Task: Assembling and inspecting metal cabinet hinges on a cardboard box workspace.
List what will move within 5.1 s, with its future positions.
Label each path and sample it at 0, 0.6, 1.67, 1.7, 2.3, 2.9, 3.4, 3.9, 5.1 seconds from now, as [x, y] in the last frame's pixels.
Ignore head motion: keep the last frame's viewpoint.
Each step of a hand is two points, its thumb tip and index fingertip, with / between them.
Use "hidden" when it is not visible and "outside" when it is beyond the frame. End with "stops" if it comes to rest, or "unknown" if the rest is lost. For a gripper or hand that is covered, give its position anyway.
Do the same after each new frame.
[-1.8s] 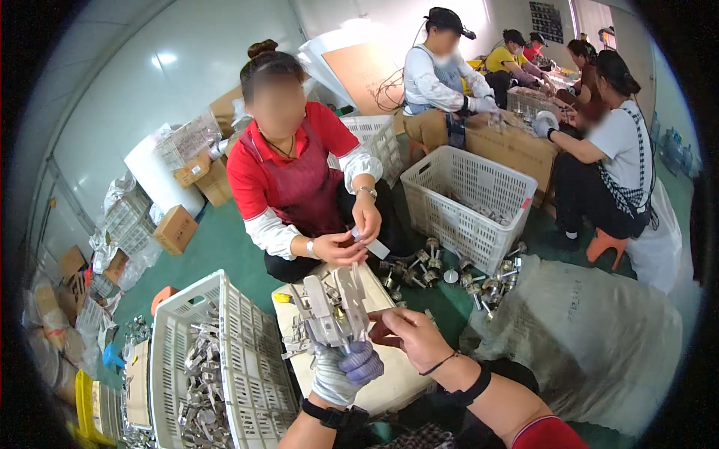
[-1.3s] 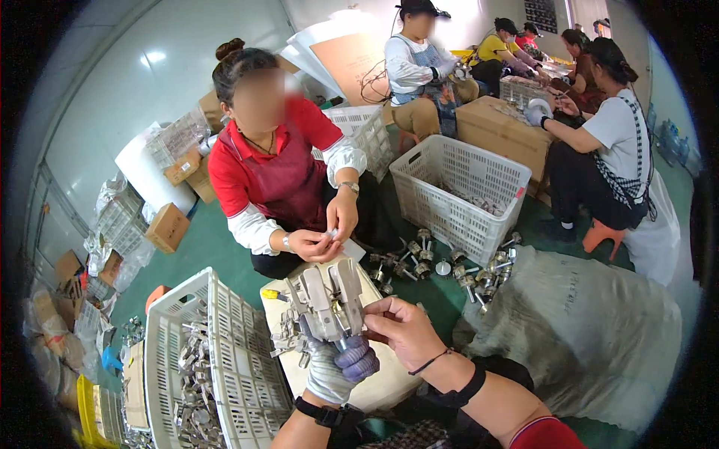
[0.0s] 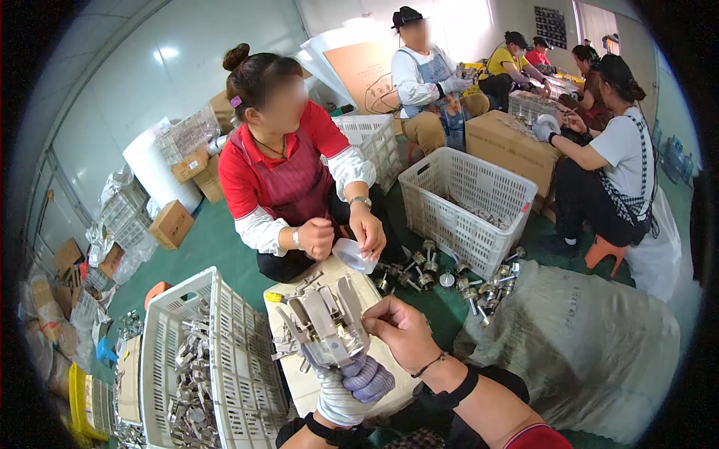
taped bundle of metal hinges: [328, 327] [338, 338] [350, 321] [350, 321] [353, 321] [355, 308] [347, 312] [341, 323] [199, 385]
left hand: [315, 347]/[346, 374] [343, 349]/[364, 365] [370, 352]/[345, 310] [371, 350]/[345, 309] [368, 353]/[367, 322] [374, 341]/[352, 311] [340, 341]/[348, 317] [313, 347]/[356, 340] [183, 380]/[197, 373]
right hand: [367, 322]/[367, 318] [377, 347]/[363, 312] [364, 351]/[378, 311] [363, 352]/[377, 312] [365, 343]/[382, 312] [374, 327]/[375, 308] [360, 343]/[361, 343] [354, 354]/[363, 368] [346, 358]/[343, 361]

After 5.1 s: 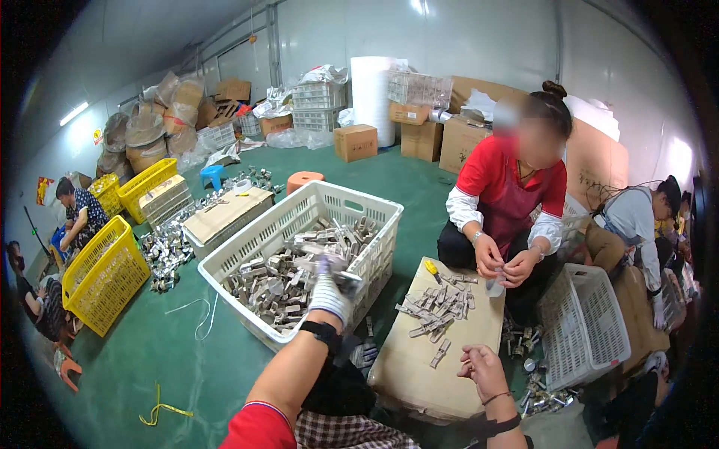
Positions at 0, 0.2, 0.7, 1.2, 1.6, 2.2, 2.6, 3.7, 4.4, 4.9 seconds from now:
bunch of loose metal hinges: [433, 311] [433, 311] [433, 311] [433, 311] [433, 311] [433, 311] [433, 311] [431, 304] [441, 339] [446, 351]
left hand: [328, 258]/[342, 264] [334, 250]/[347, 258] [483, 294]/[484, 314] [504, 290]/[511, 321] [509, 311]/[508, 321] [489, 395]/[488, 402] [469, 414]/[468, 419] [479, 424]/[482, 422] [484, 420]/[490, 419] [478, 426]/[483, 424]
right hand: [475, 349]/[466, 350] [487, 347]/[479, 347] [521, 352]/[512, 354] [549, 355]/[543, 355] [549, 357]/[543, 358] [561, 363]/[554, 363] [571, 374]/[564, 373] [424, 344]/[426, 317] [426, 347]/[419, 334] [479, 360]/[483, 347]

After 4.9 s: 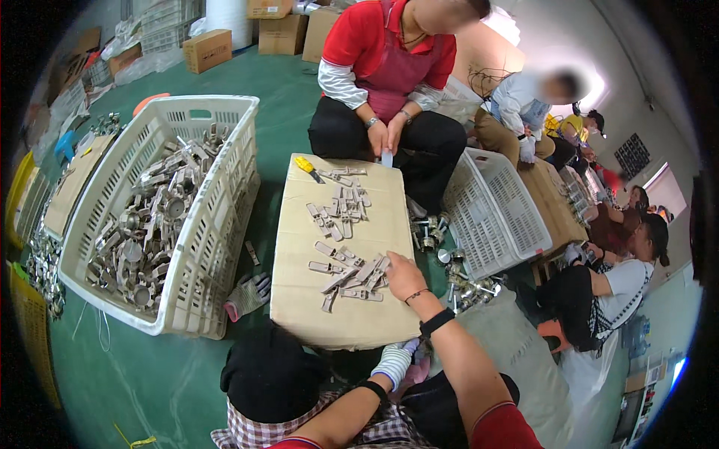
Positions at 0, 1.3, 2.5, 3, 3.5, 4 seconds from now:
metal hinge piece: [363, 294] hidden [443, 308] [426, 313] [409, 313] [408, 314]
left hand: [415, 342]/[418, 337] [416, 359]/[416, 360] [408, 340]/[405, 336] stops
right hand: [391, 269]/[390, 253] [366, 306]/[369, 295] [460, 303]/[461, 295] [439, 307]/[438, 306] [422, 307]/[422, 306] [421, 308]/[422, 307]

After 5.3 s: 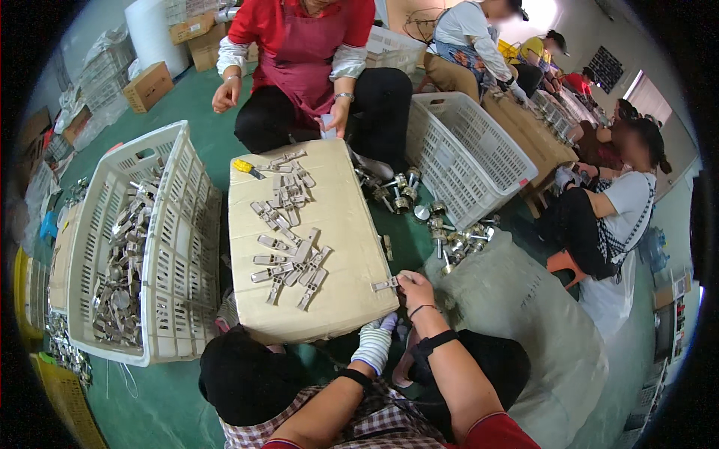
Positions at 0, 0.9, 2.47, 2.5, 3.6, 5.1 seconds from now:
metal hinge piece: [311, 288] [323, 297] [382, 266] stops
right hand: [398, 276]/[398, 274] [337, 291]/[332, 281] [393, 260]/[392, 257] [393, 260]/[391, 257] [379, 251]/[377, 236] [388, 242]/[389, 239]

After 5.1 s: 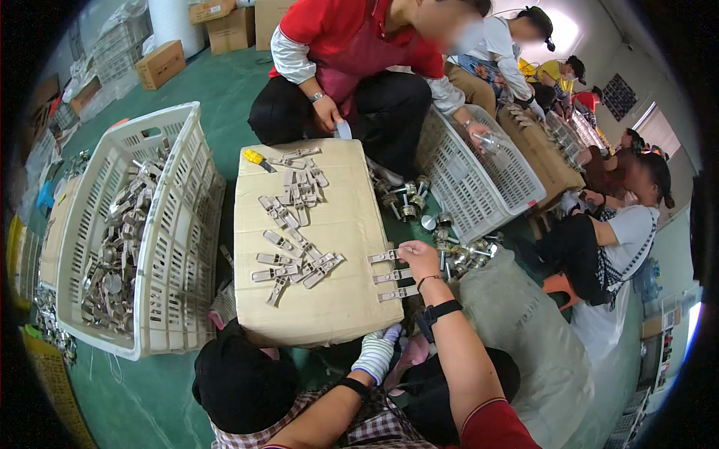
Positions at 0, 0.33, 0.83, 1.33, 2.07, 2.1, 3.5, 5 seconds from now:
metal hinge piece: hidden hidden hidden [324, 268] hidden hidden [382, 240] [381, 239]
right hand: [398, 250]/[399, 247] [398, 251]/[398, 248] [397, 252]/[398, 250] [400, 250]/[402, 246] [313, 278]/[310, 270] [313, 279]/[309, 271] [393, 234]/[393, 230] [392, 233]/[393, 229]

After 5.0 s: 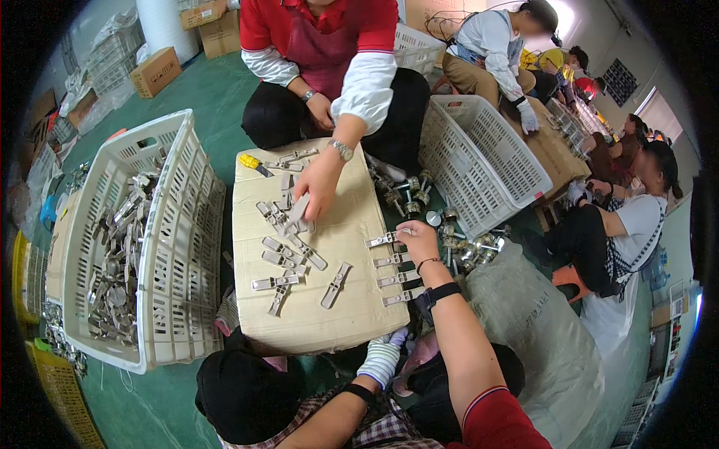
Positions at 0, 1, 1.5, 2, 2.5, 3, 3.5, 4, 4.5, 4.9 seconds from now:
right hand: [397, 233]/[397, 229] [397, 226]/[398, 221] [396, 233]/[396, 229] [395, 235]/[395, 230] [395, 237]/[395, 235] [400, 251]/[407, 250] [410, 245]/[413, 244] [401, 252]/[406, 251] stops

